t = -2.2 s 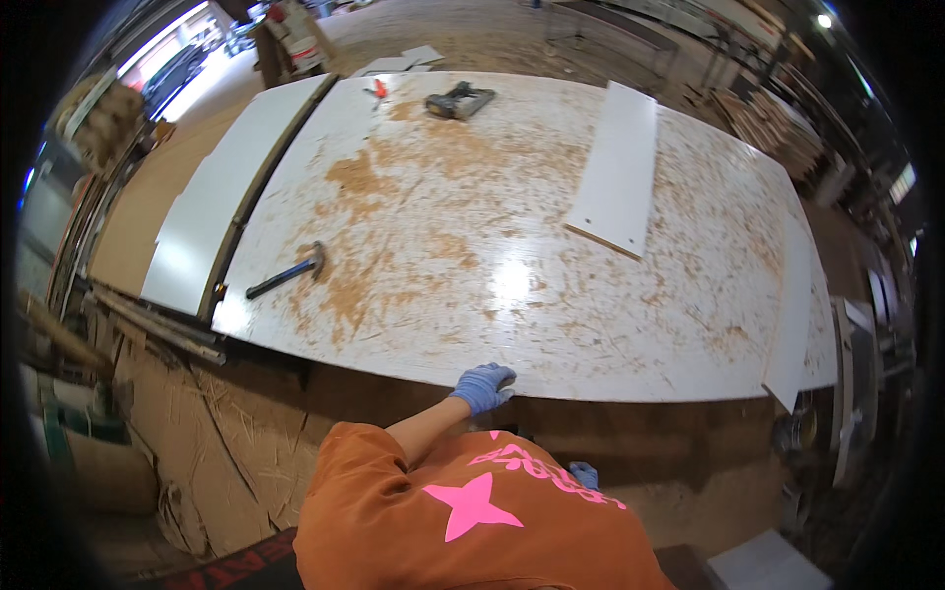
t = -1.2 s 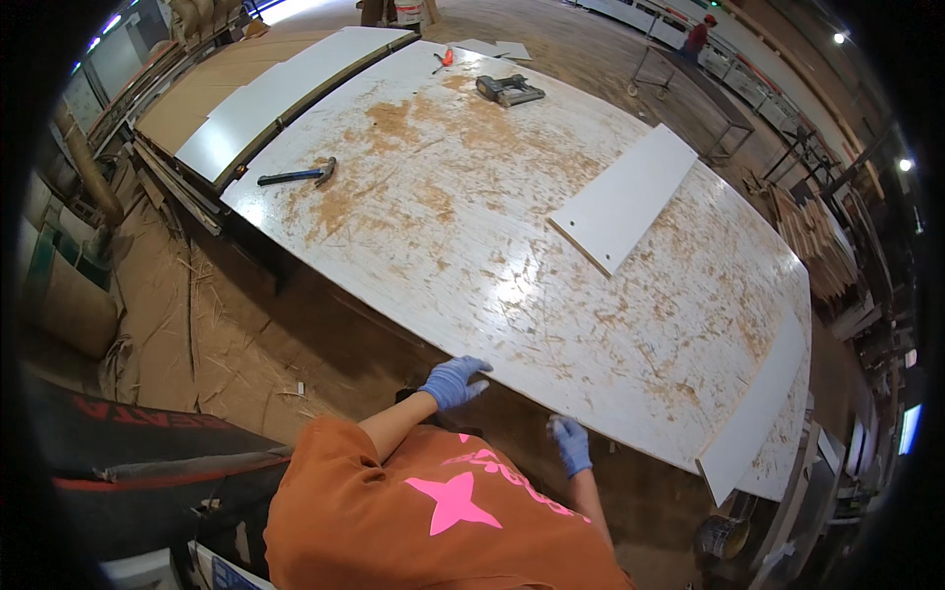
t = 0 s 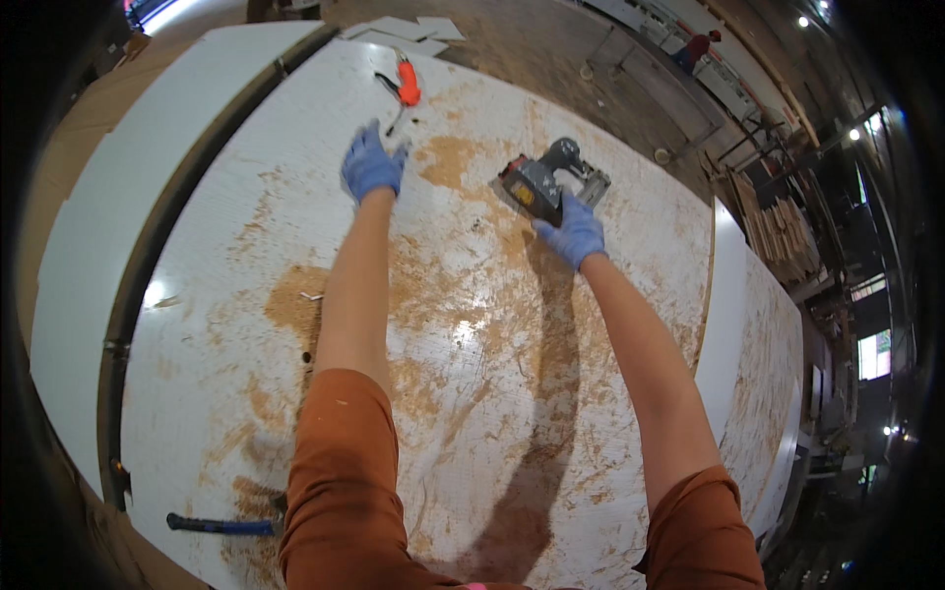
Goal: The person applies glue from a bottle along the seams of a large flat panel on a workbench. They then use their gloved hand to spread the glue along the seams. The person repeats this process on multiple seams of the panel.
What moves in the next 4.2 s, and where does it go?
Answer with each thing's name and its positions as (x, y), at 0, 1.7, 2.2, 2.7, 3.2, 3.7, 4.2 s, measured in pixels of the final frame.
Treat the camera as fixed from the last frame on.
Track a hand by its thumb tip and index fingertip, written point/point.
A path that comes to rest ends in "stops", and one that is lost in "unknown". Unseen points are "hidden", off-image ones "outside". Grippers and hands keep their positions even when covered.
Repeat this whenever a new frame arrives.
gray pneumatic nail gun: (552, 180) outside outside outside (496, 585) outside outside
red air blow gun: (406, 86) outside (516, 584) (422, 458) (439, 445) stops
yellowish air hose: (709, 280) (660, 540) (645, 544) (666, 500) (668, 507) (693, 486) outside
left hand: (404, 143)/(374, 122) outside outside (392, 527)/(398, 496) (459, 564)/(420, 539) outside/(470, 583) outside
right hand: (539, 222)/(567, 189) outside outside outside (546, 587)/(555, 572) outside/(560, 586) outside

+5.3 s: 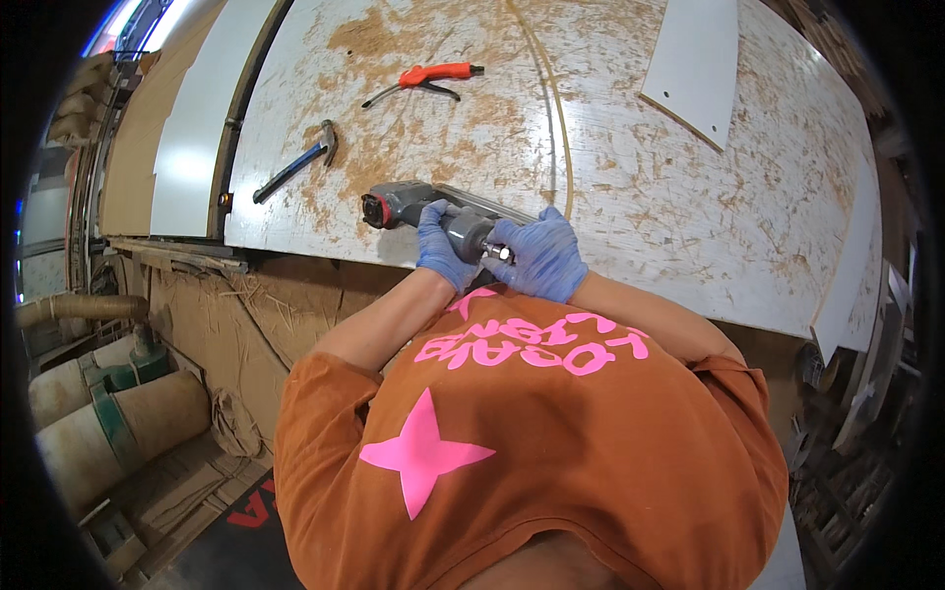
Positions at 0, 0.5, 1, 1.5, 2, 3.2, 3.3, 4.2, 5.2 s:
gray pneumatic nail gun: (440, 217) (472, 184) (484, 170) stops
yellowish air hose: (558, 103) (598, 51) (569, 26) stops
small white glue bottle: hidden hidden hidden hidden (886, 297) (886, 297) (886, 297) (883, 292) (825, 397)
left hand: (442, 201)/(453, 209) (473, 182)/(498, 191) (674, 286)/(676, 288) (775, 389)/(775, 387) (832, 398)/(831, 396) (870, 335)/(868, 330) (867, 330)/(866, 325) (852, 360)/(847, 357) (801, 401)/(791, 400)
right hand: (486, 265)/(499, 239) (529, 219)/(542, 205) (684, 337)/(692, 333) (748, 421)/(749, 418) (762, 434)/(756, 433) (871, 330)/(871, 330) (874, 321)/(874, 322) (878, 289)/(878, 287) (811, 389)/(808, 382)

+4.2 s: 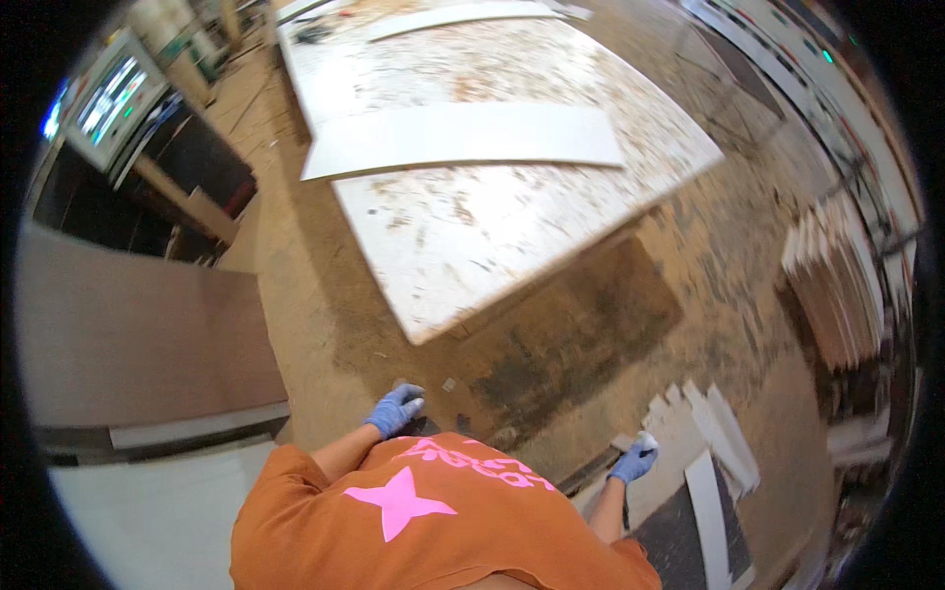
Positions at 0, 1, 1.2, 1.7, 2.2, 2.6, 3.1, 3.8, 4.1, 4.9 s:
small white glue bottle: (645, 442) (261, 155) (252, 138) (239, 97) (248, 61) (236, 57) (229, 47) (221, 43) (215, 48) (229, 36)
left hand: (421, 401)/(420, 392) (265, 190)/(265, 184) (265, 157)/(267, 151) (250, 105)/(253, 104) (254, 68)/(257, 66) (242, 64)/(243, 65) (233, 54)/(234, 55) (225, 49)/(225, 50) (219, 54)/(218, 55) (231, 41)/(231, 42)
right hand: (640, 440)/(645, 440) (273, 173)/(279, 168) (264, 155)/(269, 151) (247, 108)/(253, 107) (254, 71)/(257, 71) (242, 66)/(244, 67) (232, 54)/(235, 55) (232, 47)/(234, 48) (233, 49)/(236, 49) (263, 37)/(267, 37)

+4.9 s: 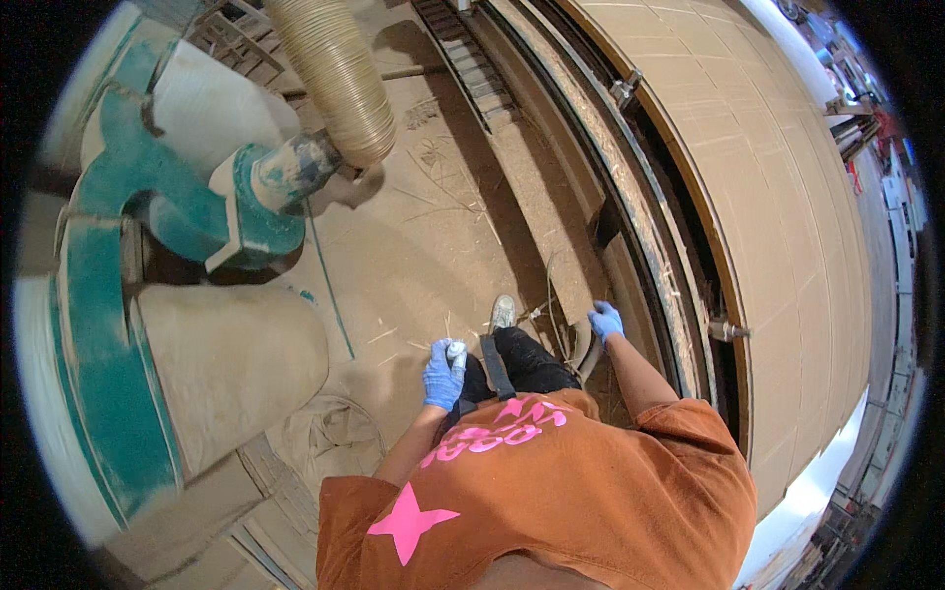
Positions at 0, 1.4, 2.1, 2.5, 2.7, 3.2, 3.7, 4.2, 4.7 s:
small white glue bottle: (455, 353) (437, 239) (430, 235) (430, 237) (429, 239) (430, 240) (430, 239) (430, 231) (527, 49)
handful of sawdust: hidden hidden hidden hidden hidden hidden (526, 172) (525, 162) (617, 106)
left hand: (460, 353)/(449, 344) (443, 238)/(440, 239) (436, 235)/(435, 236) (435, 237)/(433, 237) (434, 240)/(431, 239) (436, 240)/(433, 241) (436, 239)/(432, 239) (434, 232)/(433, 229) (525, 52)/(527, 47)
right hand: (587, 313)/(594, 303) (577, 183)/(582, 190) (540, 120)/(542, 120) (532, 159)/(545, 168) (509, 146)/(523, 143) (558, 236)/(566, 233) (515, 162)/(527, 160) (523, 145)/(525, 144) (622, 75)/(618, 78)

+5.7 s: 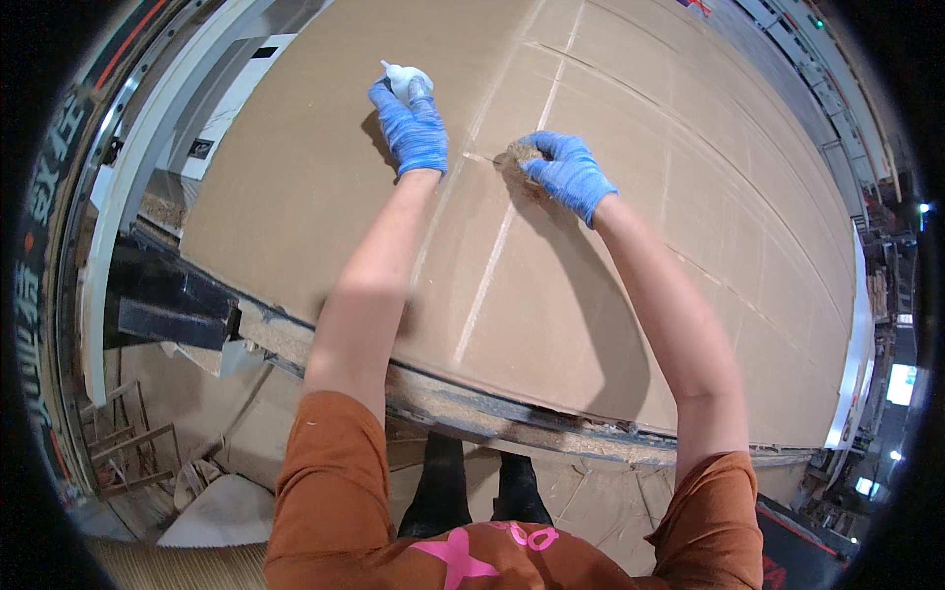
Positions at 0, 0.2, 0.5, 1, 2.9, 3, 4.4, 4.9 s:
small white glue bottle: (409, 83) (402, 76) (403, 77) (401, 79) (396, 81) (396, 81) (386, 81) (397, 84)
handful of sawdust: (520, 158) (536, 181) (539, 189) (509, 183) (569, 198) stops
left hand: (414, 78)/(395, 75) (407, 72)/(393, 69) (411, 73)/(396, 70) (406, 78)/(393, 75) (402, 72)/(392, 73) (403, 73)/(393, 74) (389, 69)/(384, 70) (404, 75)/(398, 79)
right hand: (527, 164)/(520, 151) (558, 177)/(543, 158) (561, 218)/(580, 181) (519, 253)/(559, 192) (679, 308)/(717, 285) (680, 314)/(717, 293) (730, 366)/(749, 370) (709, 426)/(731, 421)

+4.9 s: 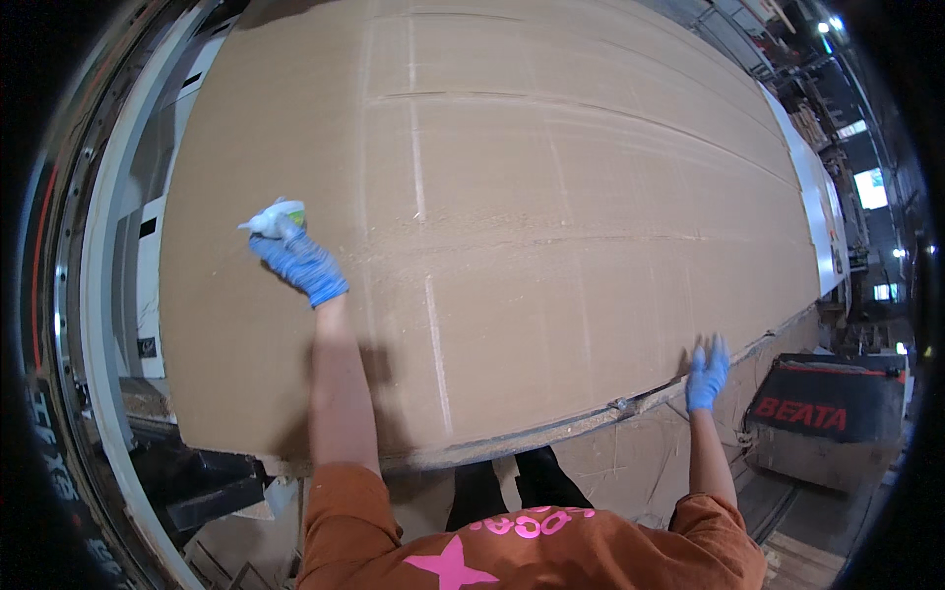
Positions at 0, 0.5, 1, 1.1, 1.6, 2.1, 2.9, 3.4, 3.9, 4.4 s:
left hand: (278, 211)/(275, 212) (279, 209)/(267, 210) (280, 207)/(269, 209) (280, 208)/(271, 211) (280, 208)/(270, 211) (280, 208)/(270, 212) (275, 211)/(269, 211) (276, 209)/(269, 210) (280, 209)/(273, 210) (260, 218)/(254, 216)
right hand: (699, 351)/(717, 337) (511, 331)/(534, 266) (553, 257)/(553, 237) (550, 255)/(548, 235) (565, 260)/(555, 248) (485, 374)/(476, 321) (498, 306)/(491, 278) (548, 301)/(538, 285) (485, 410)/(462, 357) (425, 279)/(443, 201)

